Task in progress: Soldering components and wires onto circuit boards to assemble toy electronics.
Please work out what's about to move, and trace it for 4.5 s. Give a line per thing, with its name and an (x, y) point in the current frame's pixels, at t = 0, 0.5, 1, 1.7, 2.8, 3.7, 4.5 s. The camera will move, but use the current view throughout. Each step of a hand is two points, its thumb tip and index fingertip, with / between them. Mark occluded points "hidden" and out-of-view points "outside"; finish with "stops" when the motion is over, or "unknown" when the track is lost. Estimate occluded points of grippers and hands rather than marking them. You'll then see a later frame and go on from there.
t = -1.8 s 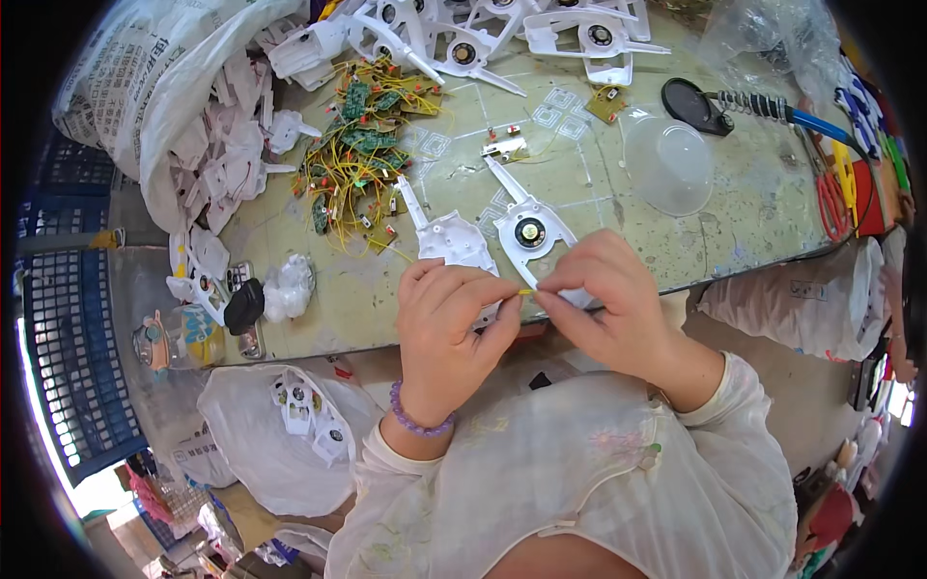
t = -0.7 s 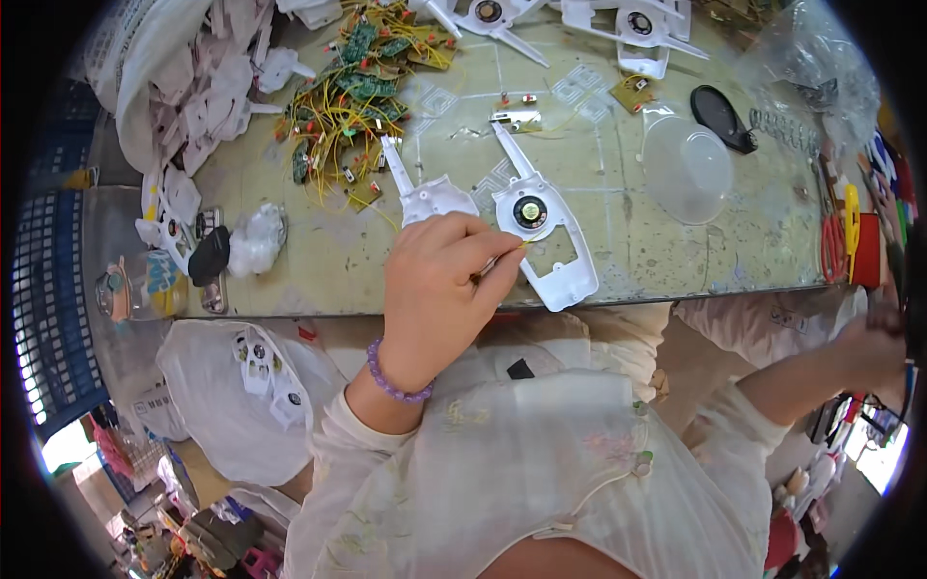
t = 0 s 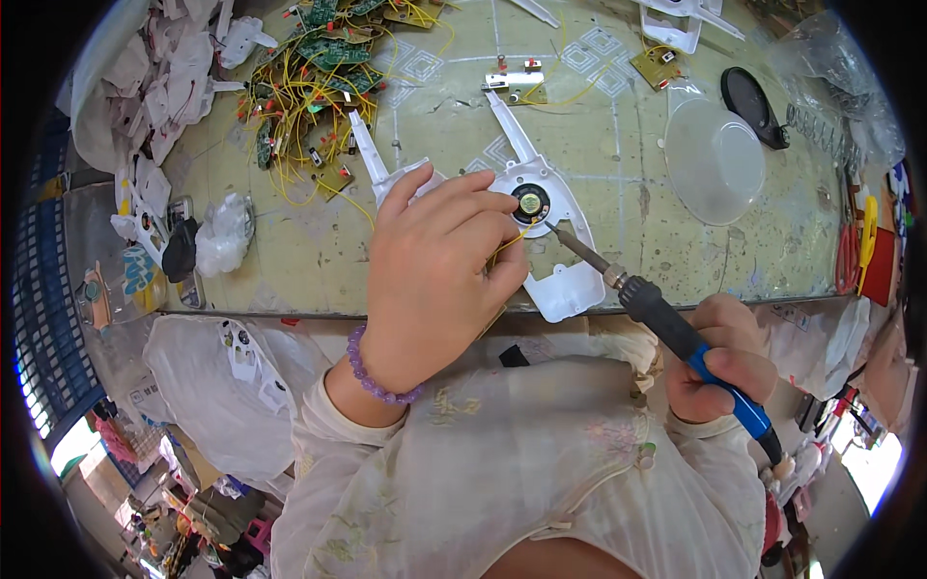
blue and black soldering iron: (666, 324) (653, 320) (651, 319) (661, 337) (700, 340) (681, 314) (668, 317)
small circuit board with yellow wires: hidden hidden hidden hidden (486, 318) (500, 256) (501, 256)
right hand: (708, 429)/(719, 356) (700, 417)/(709, 343) (694, 409)/(705, 345) (686, 415)/(699, 363) (727, 404)/(734, 349) (703, 381)/(706, 331) (686, 381)/(690, 338)

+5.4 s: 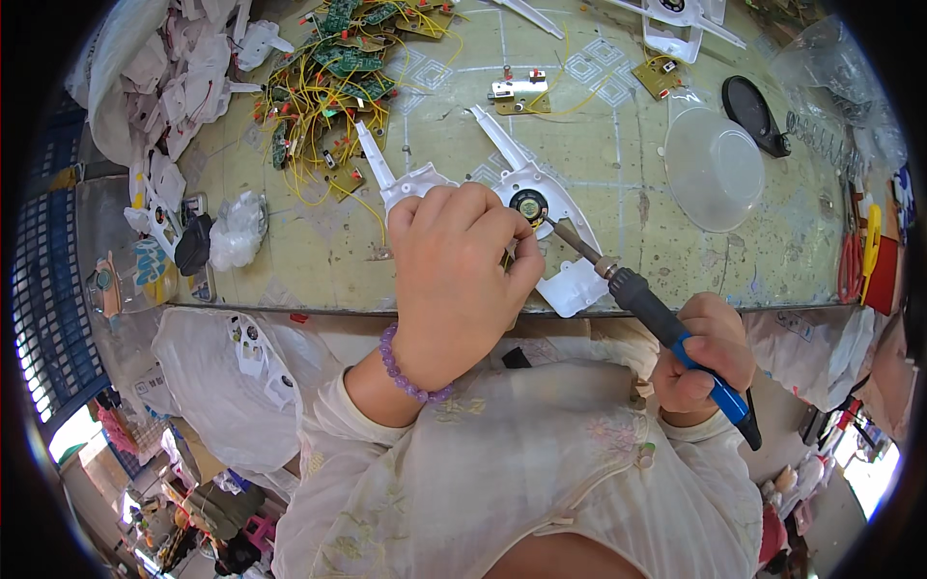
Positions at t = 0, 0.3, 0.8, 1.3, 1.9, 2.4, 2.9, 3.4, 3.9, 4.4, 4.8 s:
blue and black soldering iron: (653, 314) (657, 312) (668, 322) (891, 337) (854, 169) stops
white toy shell with speaker: (536, 219) (536, 219) (536, 219) (536, 219) (536, 219) (534, 189) (430, 205) (414, 243) (277, 378) hidden hidden
white toy back shell: (416, 187) (416, 187) (416, 187) (416, 187) (416, 187) (416, 187) (421, 233) (417, 261) (280, 395) hidden hidden
small circuit board with yellow wires: (507, 261) (506, 259) (504, 263) (502, 300) (502, 300) (454, 257) (392, 211) (395, 200) (264, 352) hidden hidden
left hand: (521, 241)/(515, 240) (522, 241)/(516, 239) (519, 238)/(511, 233) (515, 247)/(504, 235) (494, 326)/(470, 325) (455, 276)/(437, 263) (371, 188)/(362, 182) (408, 261)/(367, 204) (266, 367)/(256, 363) (197, 107)/(192, 107) (189, 141)/(178, 146)
right hand: (685, 384)/(688, 343) (684, 374)/(686, 340) (691, 405)/(704, 353) (887, 357)/(889, 351) (822, 192)/(818, 192) (582, 228)/(605, 217) (463, 299)/(440, 281) (467, 304)/(460, 248) (444, 361)/(415, 339) (465, 326)/(453, 315) (447, 332)/(436, 305)

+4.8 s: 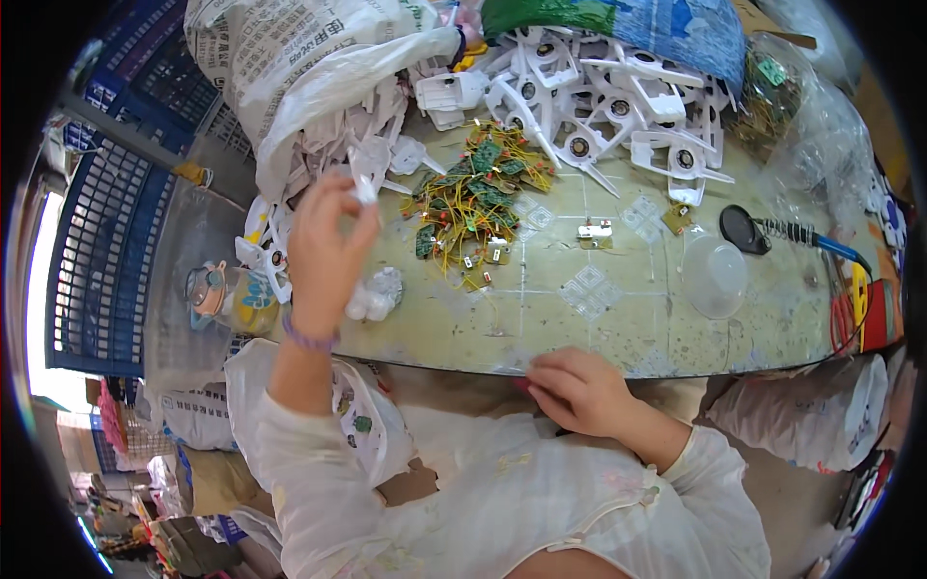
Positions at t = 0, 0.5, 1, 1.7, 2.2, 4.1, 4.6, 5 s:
white toy back shell: (368, 165) (559, 305) (531, 327) (544, 314) stops
small circuit board with yellow wires: hidden hidden hidden hidden (453, 153) (605, 312) stops
left hand: (368, 213)/(355, 213) (535, 326)/(541, 302) (459, 239)/(458, 227) (437, 182)/(430, 178) (426, 149)/(439, 153) (571, 336)/(569, 328) (568, 334)/(563, 325) (557, 334)/(560, 322)
right hand: (532, 394)/(531, 369) (560, 325)/(566, 281) (568, 336)/(570, 315) (571, 339)/(574, 328) (584, 326)/(583, 316) (592, 344)/(596, 335) (594, 348)/(600, 339) (670, 292)/(684, 288)

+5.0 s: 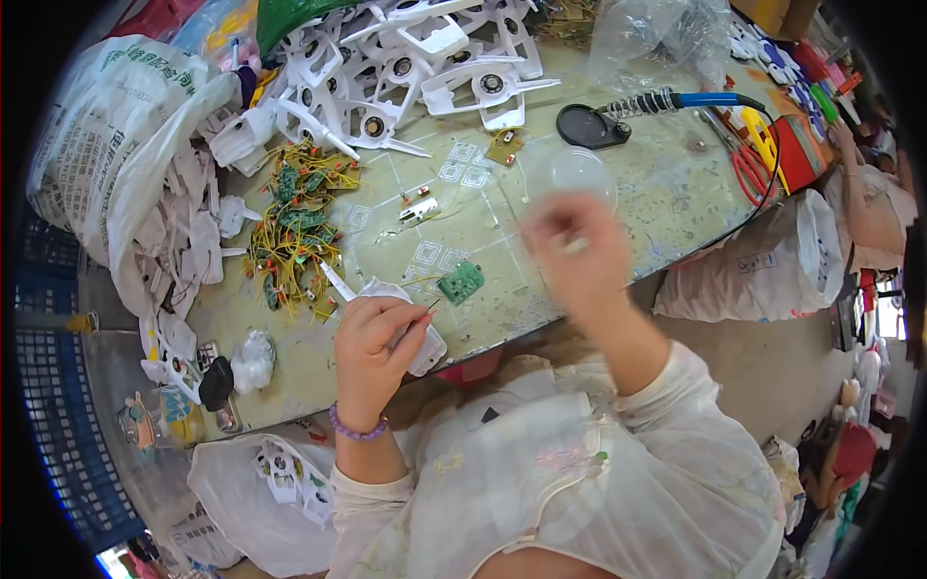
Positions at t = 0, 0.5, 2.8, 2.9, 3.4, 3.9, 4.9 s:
blue and black soldering iron: (678, 100) (788, 127) (541, 356) (542, 356) (564, 345) (562, 339) (546, 336)
right hand: (523, 228)/(539, 217) (815, 143)/(816, 126) (569, 390)/(574, 373) (569, 391)/(573, 372) (597, 391)/(605, 364) (609, 383)/(608, 352) (585, 377)/(590, 350)

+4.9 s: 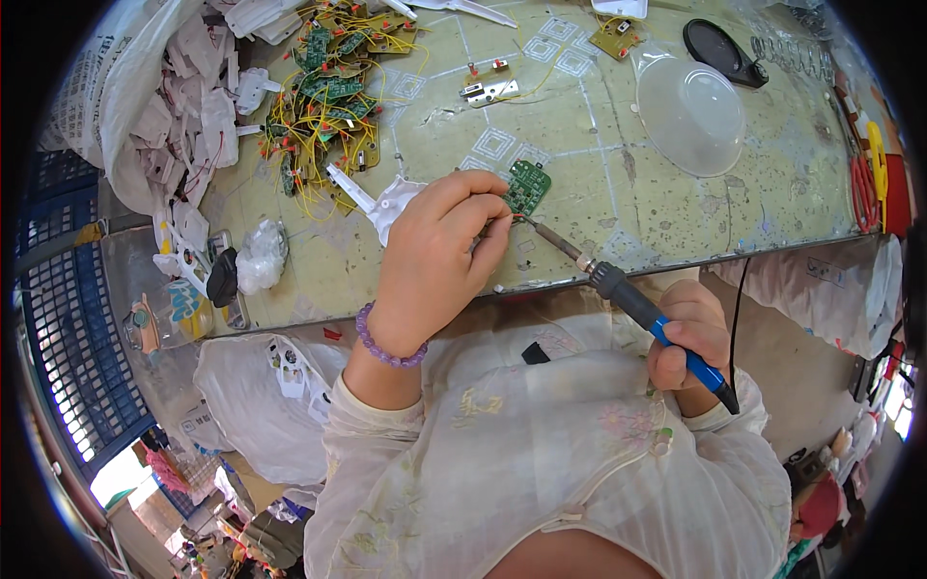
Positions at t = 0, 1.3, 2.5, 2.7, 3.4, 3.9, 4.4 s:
blue and black soldering iron: (633, 303) (904, 246) (837, 61) stops
small circuit board with yellow wires: (524, 187) (519, 191) (385, 224) (385, 237) (406, 244) (394, 240) hidden
white toy shell with speaker: hidden outside (538, 7) (550, 120) (563, 156) stops
left hand: (501, 224)/(496, 213) (504, 224)/(510, 195) (389, 253)/(346, 201) (393, 263)/(354, 207) (409, 276)/(388, 218) (403, 272)/(370, 212) (482, 295)/(490, 275)
right hand: (653, 354)/(669, 325) (902, 288)/(904, 274) (578, 49)/(567, 40) (619, 191)/(604, 175) (511, 212)/(477, 200) (506, 223)/(488, 208) (520, 321)/(498, 305)

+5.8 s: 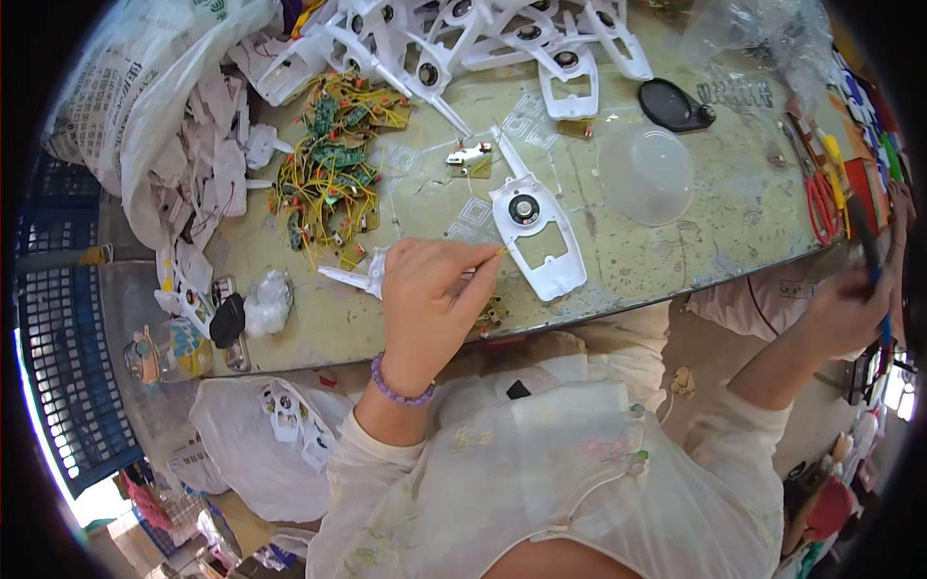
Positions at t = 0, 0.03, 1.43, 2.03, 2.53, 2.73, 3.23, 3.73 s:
blue and black soldering iron: (863, 232) (843, 244) (610, 276) (595, 275) (603, 268) (635, 259) (647, 261) (630, 261)
left hand: (492, 262)/(490, 252) (494, 257)/(491, 248) (510, 230)/(507, 226) (511, 232)/(507, 228) (511, 228)/(508, 228) (510, 229)/(507, 226) (515, 244)/(514, 237) (515, 237)/(513, 234)
right hand: (869, 260)/(885, 246) (852, 271)/(871, 262) (649, 325)/(662, 304) (626, 314)/(640, 304) (649, 296)/(663, 286) (695, 297)/(700, 278) (688, 297)/(696, 284) (671, 307)/(675, 287)

